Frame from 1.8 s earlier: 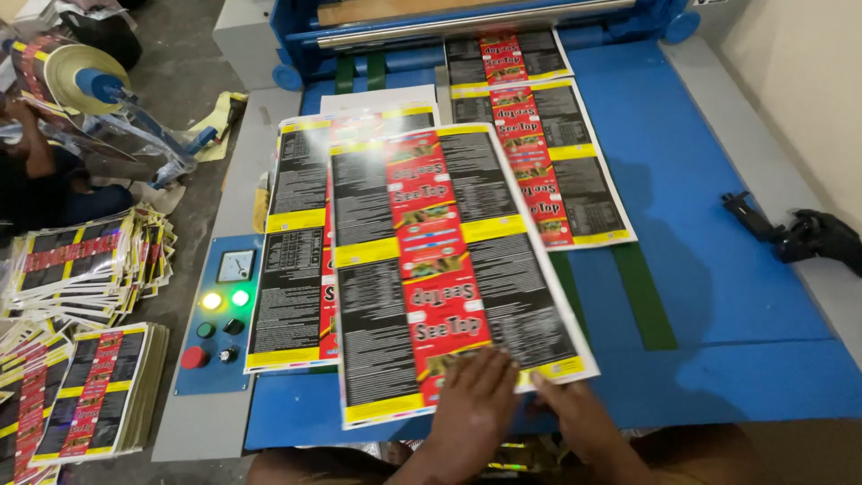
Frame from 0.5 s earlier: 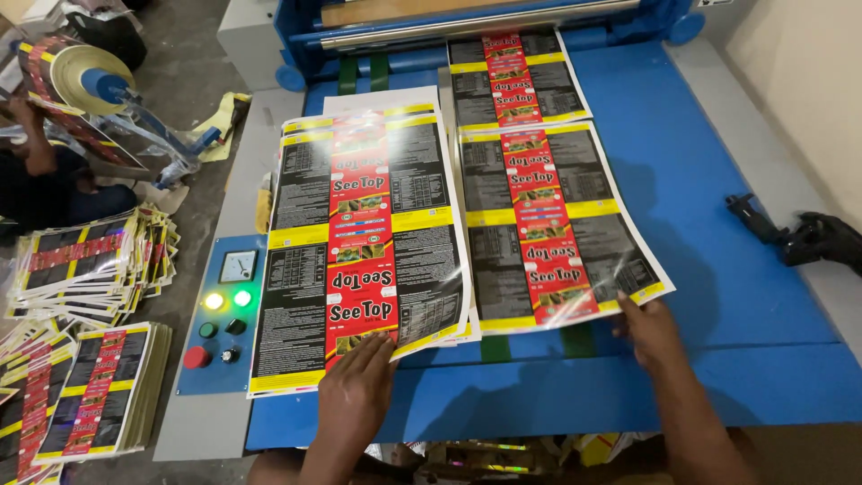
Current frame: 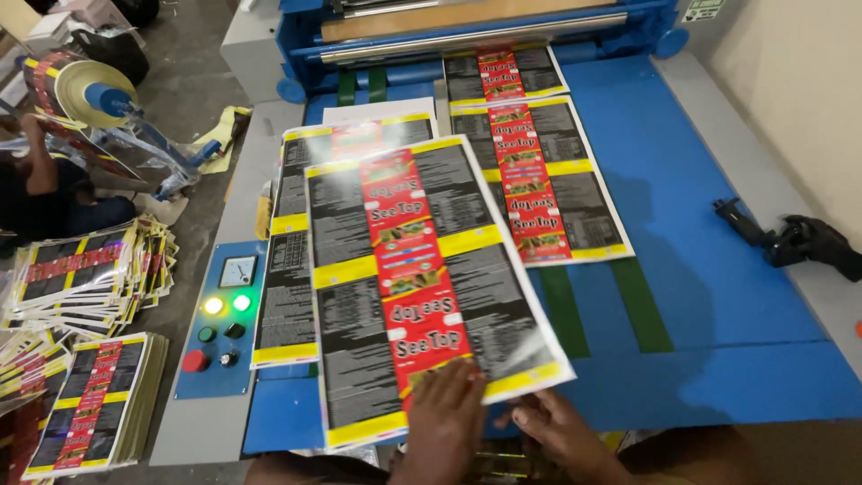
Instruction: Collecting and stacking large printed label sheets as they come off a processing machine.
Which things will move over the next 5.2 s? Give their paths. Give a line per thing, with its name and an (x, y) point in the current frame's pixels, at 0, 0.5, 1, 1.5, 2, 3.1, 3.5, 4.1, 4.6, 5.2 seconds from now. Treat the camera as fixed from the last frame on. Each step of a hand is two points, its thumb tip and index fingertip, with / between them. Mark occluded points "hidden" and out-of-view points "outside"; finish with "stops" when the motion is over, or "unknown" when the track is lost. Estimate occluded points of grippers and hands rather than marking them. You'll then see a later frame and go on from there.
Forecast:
printed SeeTop label sheet: (409, 259) (547, 299) (559, 300) (506, 83) (506, 83) (506, 83) (506, 83) (506, 83) hidden hidden
printed SeeTop label sheet: (294, 226) (294, 226) (294, 226) (338, 251) (415, 278) (537, 235) (491, 91) stops
printed SeeTop label sheet: hidden hidden hidden hidden (288, 229) (355, 231) (385, 254) (548, 290) (551, 271) (491, 130)
printed SeeTop label sheet: hidden hidden hidden hidden hidden hidden (272, 235) (272, 235) (356, 232) (376, 264)
left hand: (480, 401)/(478, 372) (394, 378)/(353, 333) (371, 365)/(359, 339) (347, 363)/(348, 342) (481, 430)/(478, 398) (349, 364)/(354, 347) (421, 403)/(425, 378) (398, 390)/(361, 336) (367, 366)/(362, 351) (434, 416)/(440, 385)
right hand: (518, 410)/(504, 379) (661, 420)/(657, 414) (645, 396)/(643, 399) (604, 301)/(603, 290) (530, 385)/(519, 376) (595, 324)/(591, 322) (550, 386)/(549, 364) (657, 425)/(652, 410) (631, 383)/(627, 386) (553, 392)/(545, 375)

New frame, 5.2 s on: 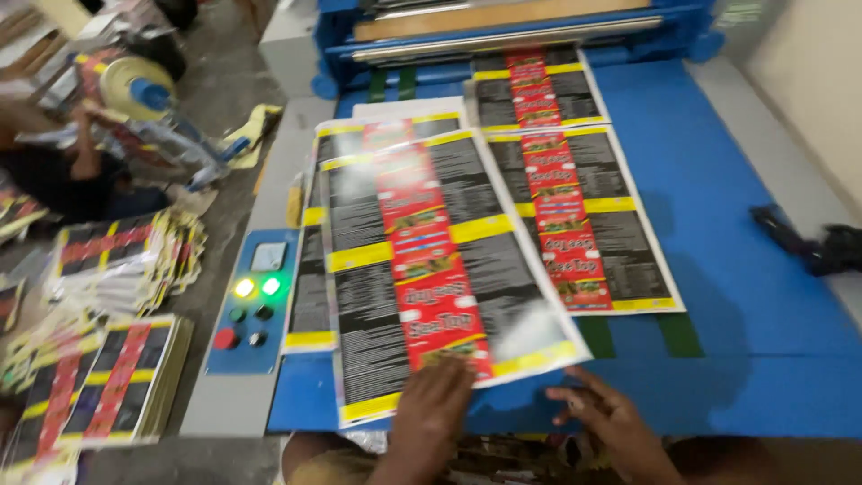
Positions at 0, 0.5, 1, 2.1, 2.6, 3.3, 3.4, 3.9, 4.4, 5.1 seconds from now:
printed SeeTop label sheet: (420, 245) (545, 263) (597, 313) (544, 58) (544, 58) (544, 58) (544, 58) (544, 58) hidden hidden
printed SeeTop label sheet: (311, 222) (311, 222) (311, 222) (407, 196) (543, 204) (572, 222) (567, 206) (574, 100) stops
printed SeeTop label sheet: hidden hidden hidden hidden (385, 207) (396, 206) (396, 205) (434, 213) (590, 278) (569, 215)
printed SeeTop label sheet: hidden hidden hidden hidden hidden hidden hidden (324, 202) (324, 202) (391, 206)
left hand: (460, 400)/(468, 371) (258, 335)/(251, 331) (258, 335)/(247, 335) (400, 345)/(399, 327) (484, 365)/(481, 338) (414, 343)/(417, 321) (414, 342)/(415, 323) (481, 379)/(489, 350) (445, 346)/(421, 304) (413, 337)/(414, 319)
right hand: (575, 390)/(567, 374) (684, 381)/(675, 369) (745, 456)/(737, 446) (617, 354)/(617, 338) (607, 371)/(604, 366) (634, 336)/(633, 339) (625, 310)/(624, 310) (557, 367)/(550, 358) (696, 441)/(699, 427) (647, 321)/(646, 321)

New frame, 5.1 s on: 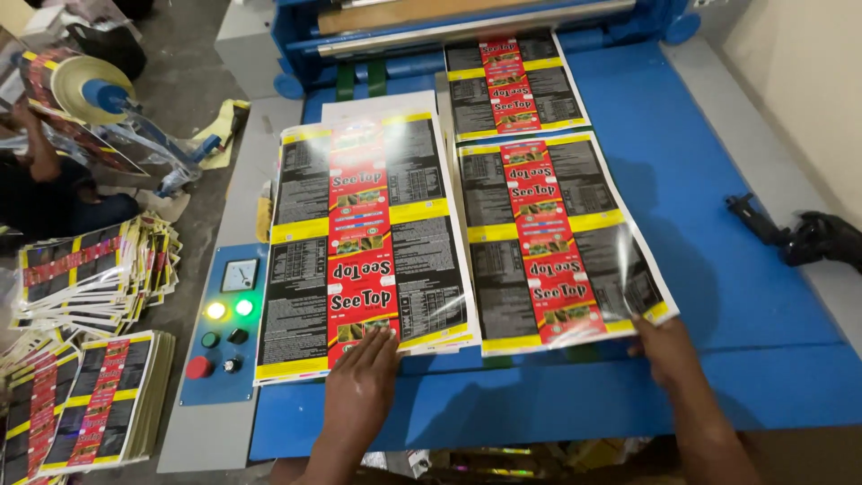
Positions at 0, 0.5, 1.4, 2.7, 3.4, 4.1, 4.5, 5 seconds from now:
printed SeeTop label sheet: (543, 228) (518, 69) (518, 69) (518, 69) hidden hidden hidden hidden
printed SeeTop label sheet: (360, 222) (359, 227) (571, 270) (503, 54) (503, 54) (503, 54) hidden hidden
printed SeeTop label sheet: hidden hidden (368, 226) (539, 253) (546, 210) (519, 108) stops
printed SeeTop label sheet: hidden hidden hidden (365, 218) (365, 226) (469, 243) (573, 257) (542, 208)
left hand: (393, 357)/(393, 337) (386, 358)/(391, 332) (396, 360)/(397, 336) (447, 352)/(426, 315) (388, 360)/(394, 335) (541, 413)/(528, 369) (411, 364)/(397, 326) (393, 363)/(399, 339)
right hand: (634, 315)/(634, 314) (573, 322)/(572, 306) (673, 386)/(668, 375) (659, 374)/(658, 370) (625, 296)/(626, 292) (577, 373)/(570, 375) (678, 372)/(677, 367) (614, 287)/(612, 287)

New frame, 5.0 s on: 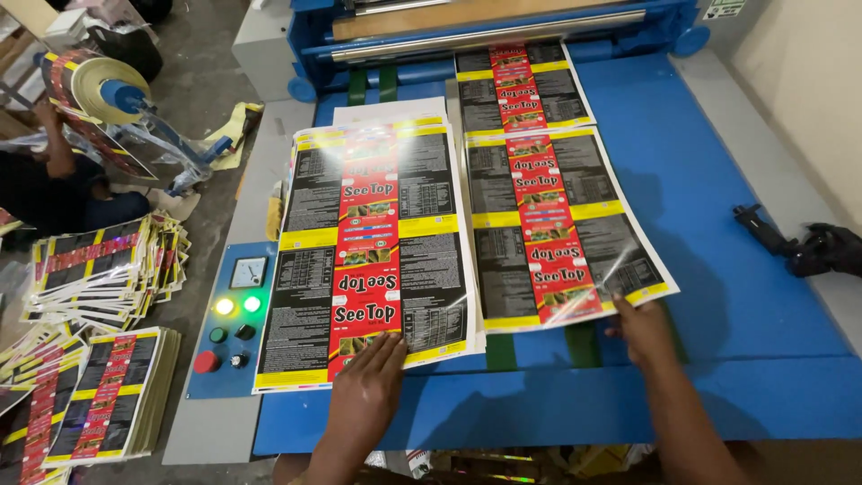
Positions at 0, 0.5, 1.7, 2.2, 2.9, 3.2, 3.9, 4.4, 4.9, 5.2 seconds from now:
printed SeeTop label sheet: (545, 217) (507, 77) (507, 77) (507, 77) hidden hidden hidden hidden hidden hidden
printed SeeTop label sheet: (368, 232) (431, 258) (541, 213) (517, 99) (517, 99) (517, 99) (517, 99) hidden hidden hidden
printed SeeTop label sheet: hidden (314, 233) (365, 240) (436, 267) (579, 289) (551, 235) (491, 83) stops
printed SeeTop label sheet: hidden hidden hidden (315, 233) (315, 233) (370, 234) (441, 259) (571, 283) (552, 255) (535, 205)
printed SeeTop label sheet: hidden hidden hidden hidden hidden hidden (317, 227) (317, 227) (368, 235) (365, 241)
left hand: (394, 369)/(400, 345) (510, 404)/(514, 370) (395, 370)/(397, 351) (502, 411)/(502, 380) (413, 372)/(404, 340) (407, 365)/(407, 346) (543, 417)/(537, 378) (429, 386)/(398, 340) (409, 369)/(406, 347) (399, 374)/(403, 350)
right hand: (617, 297)/(615, 297) (544, 398)/(533, 374) (614, 286)/(613, 284) (542, 424)/(525, 400) (682, 413)/(673, 404) (626, 332)/(620, 333) (561, 387)/(552, 372) (698, 418)/(693, 406) (642, 358)/(637, 359) (612, 287)/(610, 276)

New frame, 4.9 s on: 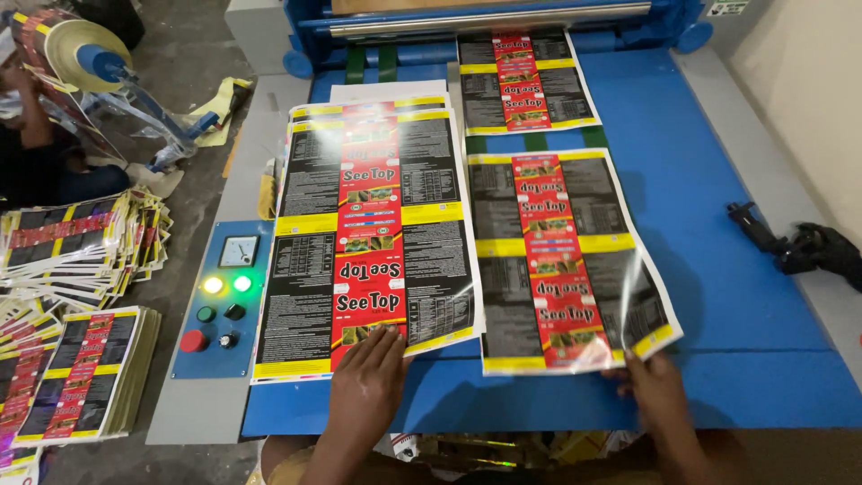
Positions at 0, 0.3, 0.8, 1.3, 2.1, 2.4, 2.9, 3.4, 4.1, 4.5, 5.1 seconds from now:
printed SeeTop label sheet: (554, 247) (540, 196) (552, 119) (552, 119) (552, 119) (552, 119) hidden hidden hidden hidden hidden
printed SeeTop label sheet: (369, 220) (367, 226) (459, 247) (583, 296) (544, 153) (544, 153) (544, 153) (544, 153) (544, 153) hidden hidden
printed SeeTop label sheet: hidden hidden (353, 210) (353, 210) (364, 211) (405, 215) (566, 254) (551, 218) (585, 136) stops
printed SeeTop label sheet: hidden hidden hidden hidden hidden (283, 214) (283, 214) (367, 216) (457, 251) (600, 302) (614, 282)
printed SeeTop label sheet: hidden hidden hidden hidden hidden hidden hidden hidden (353, 228) (353, 228) (368, 254)
left hand: (404, 358)/(401, 336) (394, 364)/(398, 339) (512, 409)/(519, 381) (403, 361)/(390, 326) (377, 354)/(386, 330) (450, 373)/(456, 343) (416, 356)/(383, 308) (381, 356)/(387, 333) (489, 394)/(495, 364) (406, 363)/(368, 314) (369, 350)/(366, 333)
right hand: (629, 353)/(623, 354) (603, 282)/(601, 272) (551, 401)/(546, 377) (677, 435)/(679, 425) (604, 264)/(601, 257) (528, 371)/(519, 346) (660, 400)/(657, 387) (612, 317)/(607, 314) (531, 378)/(524, 363) (664, 393)/(662, 383) (600, 284)/(596, 280)

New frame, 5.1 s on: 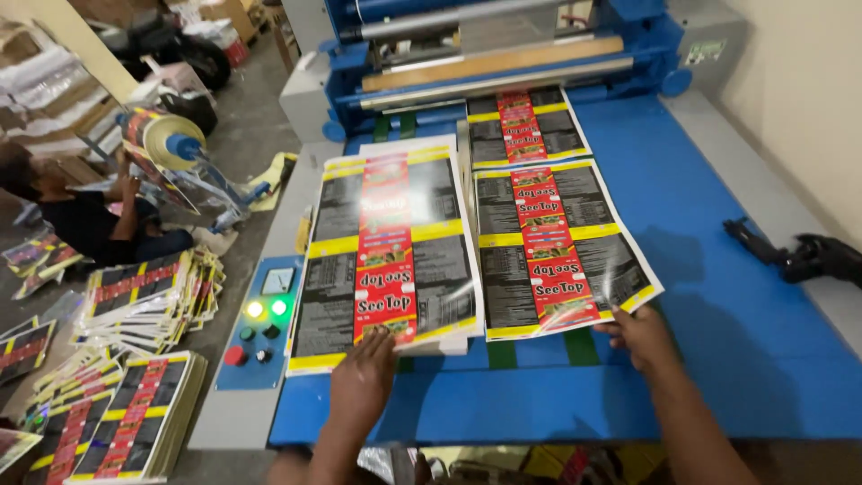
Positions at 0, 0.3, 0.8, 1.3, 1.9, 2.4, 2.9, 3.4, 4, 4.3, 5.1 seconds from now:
printed SeeTop label sheet: (547, 236) (485, 112) (485, 112) (485, 112) (485, 112) (485, 112) hidden hidden hidden hidden hidden
printed SeeTop label sheet: (384, 238) (376, 234) (435, 270) (572, 288) (535, 206) (509, 138) (509, 138) (509, 138) (509, 138) hidden hidden
printed SeeTop label sheet: hidden hidden (338, 235) (338, 235) (384, 241) (478, 261) (571, 292) (543, 226) (522, 165) stops
printed SeeTop label sheet: hidden hidden hidden hidden hidden (374, 230) (374, 230) (383, 240) (455, 270) (568, 290) (545, 224)
printed SeeTop label sheet: hidden hidden hidden hidden hidden hidden hidden hidden (343, 233) (343, 233) (385, 237)
left hand: (391, 353)/(389, 337) (382, 352)/(383, 336) (518, 427)/(512, 391) (406, 363)/(394, 330) (385, 358)/(390, 339) (514, 426)/(511, 388) (387, 358)/(388, 330) (390, 362)/(394, 340) (517, 433)/(507, 391) (427, 363)/(402, 321) (395, 350)/(396, 334)
right hand: (613, 307)/(609, 304) (605, 290)/(612, 279) (559, 381)/(556, 375) (673, 406)/(667, 401) (598, 289)/(598, 285) (584, 411)/(572, 387) (668, 403)/(666, 392) (604, 292)/(602, 291) (560, 382)/(556, 378) (665, 422)/(671, 408) (608, 294)/(608, 292)

